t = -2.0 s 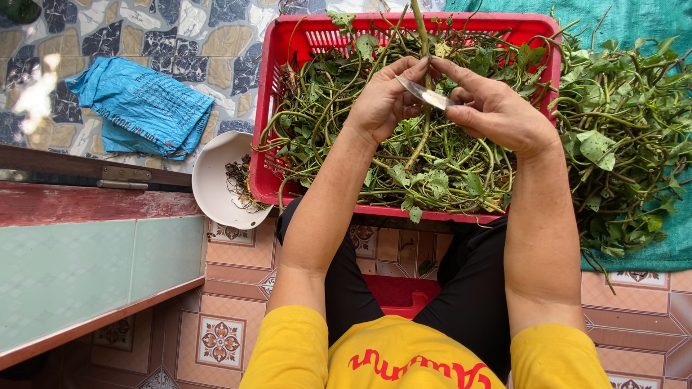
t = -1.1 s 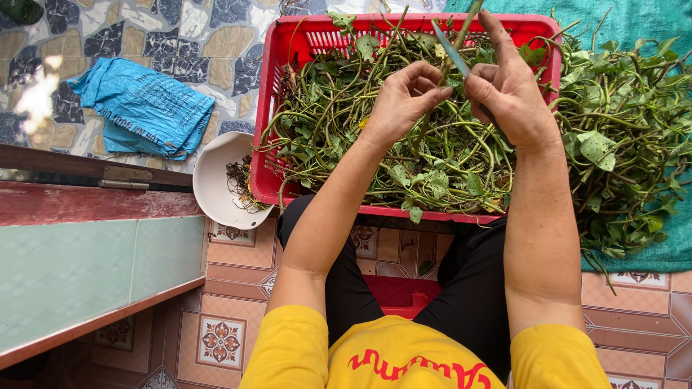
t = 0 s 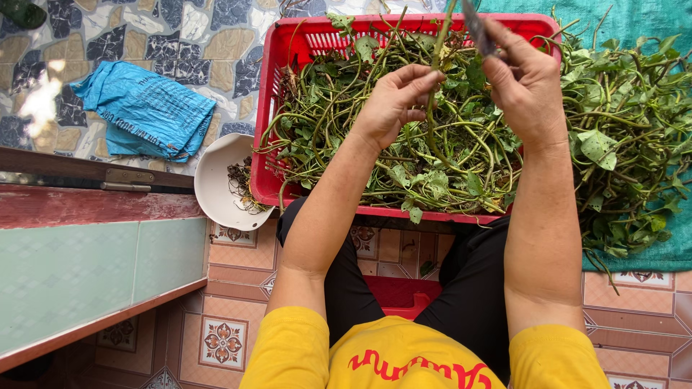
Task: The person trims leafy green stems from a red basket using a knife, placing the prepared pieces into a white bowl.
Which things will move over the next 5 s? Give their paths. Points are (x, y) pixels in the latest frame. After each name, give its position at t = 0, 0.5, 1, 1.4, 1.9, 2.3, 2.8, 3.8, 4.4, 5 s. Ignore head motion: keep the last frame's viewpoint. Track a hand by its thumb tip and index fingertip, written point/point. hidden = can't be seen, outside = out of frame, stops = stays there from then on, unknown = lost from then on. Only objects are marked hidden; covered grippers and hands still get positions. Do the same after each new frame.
knife with dark handle: (483, 45) (445, 100) (452, 93) (440, 90) (448, 70) (445, 112) (499, 99) (460, 78) (487, 82) (449, 112)
thick green vine stem: (435, 73) (427, 75) (418, 68) (421, 67) (425, 72) (413, 62) (383, 54) (363, 39) (372, 39) (403, 50)
left hand: (432, 78)/(435, 78) (415, 67)/(419, 68) (408, 62)/(418, 62) (411, 63)/(423, 61) (416, 67)/(423, 68) (403, 57)/(413, 60) (370, 42)/(377, 44) (361, 35)/(356, 36) (386, 42)/(382, 41) (392, 51)/(394, 43)
right hand: (485, 64)/(489, 27) (449, 113)/(440, 59) (462, 105)/(452, 52) (441, 105)/(432, 66) (451, 89)/(447, 47) (458, 121)/(434, 80) (492, 92)/(466, 57) (461, 78)/(462, 45) (483, 46)/(490, 45) (437, 81)/(435, 69)

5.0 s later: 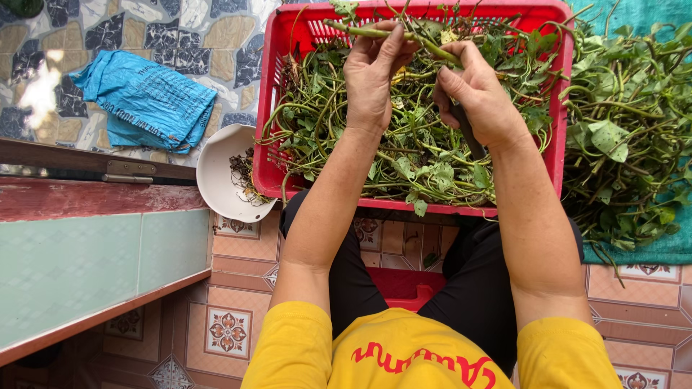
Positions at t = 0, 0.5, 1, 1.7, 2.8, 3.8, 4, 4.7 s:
knife with dark handle: (454, 103) (473, 90) (516, 77) (566, 76) (621, 67) (519, 42) (526, 39) (537, 61)
thick green vine stem: (405, 37) (452, 61) (493, 29) (479, 41) (537, 55) (503, 66) (507, 67) (469, 74)
left hand: (394, 39)/(396, 30) (457, 65)/(457, 53) (487, 35)/(490, 35) (472, 4)/(468, 16) (446, 70)/(450, 61) (473, 92)/(470, 81) (484, 94)/(483, 84) (445, 111)/(449, 101)
right hand: (441, 70)/(440, 57) (485, 36)/(481, 41) (501, 33)/(501, 39) (541, 34)/(551, 17) (665, 11)/(647, 42) (498, 50)/(530, 46) (508, 43)/(530, 49) (518, 32)/(518, 49)

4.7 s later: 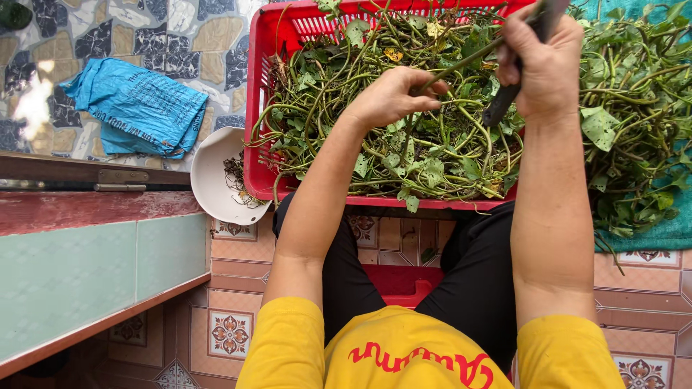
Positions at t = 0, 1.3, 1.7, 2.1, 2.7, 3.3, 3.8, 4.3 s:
knife with dark handle: (528, 49) (441, 65) (483, 13) (440, 52) (446, 59) (528, 66) (608, 93) (548, 83)
thick green vine stem: (460, 65) (419, 63) (427, 51) (432, 66) (415, 58) (483, 65) hidden hidden
curved leafy vine stem: hidden hidden hidden hidden hidden hidden (459, 98) (448, 22)
left hand: (437, 103)/(442, 93) (418, 56)/(429, 55) (433, 59)/(439, 58) (434, 71)/(434, 67) (404, 71)/(396, 70) (465, 86)/(457, 85) (444, 99)/(439, 83) (435, 35)/(432, 36)
right hand: (507, 19)/(508, 37) (436, 78)/(448, 7) (465, 41)/outside (435, 68)/(438, 25) (446, 69)/(461, 10) outside/(521, 19) outside (539, 15)/(532, 10)

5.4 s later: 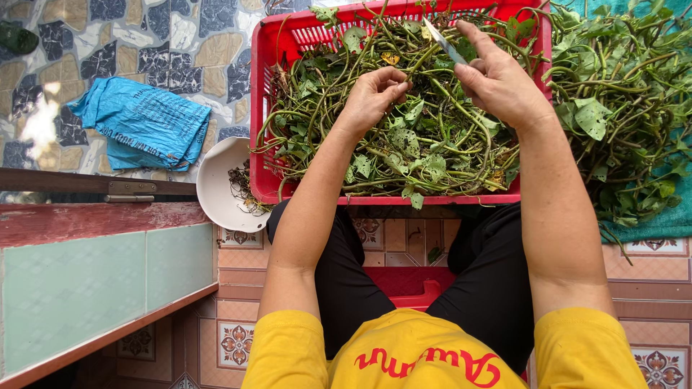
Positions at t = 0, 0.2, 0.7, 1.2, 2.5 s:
knife with dark handle: (456, 57) (499, 18) (475, 48) (643, 0) hidden
curved leafy vine stem: (417, 67) (417, 66) (426, 61) (444, 72) hidden
left hand: (405, 85)/(408, 83) (406, 82)/(409, 80) (414, 75)/(419, 71) (433, 92)/(438, 97) (408, 64)/(406, 47)
right hand: (463, 61)/(474, 9) (496, 36)/outside (478, 58)/(488, 30) outside (526, 42)/(530, 41)

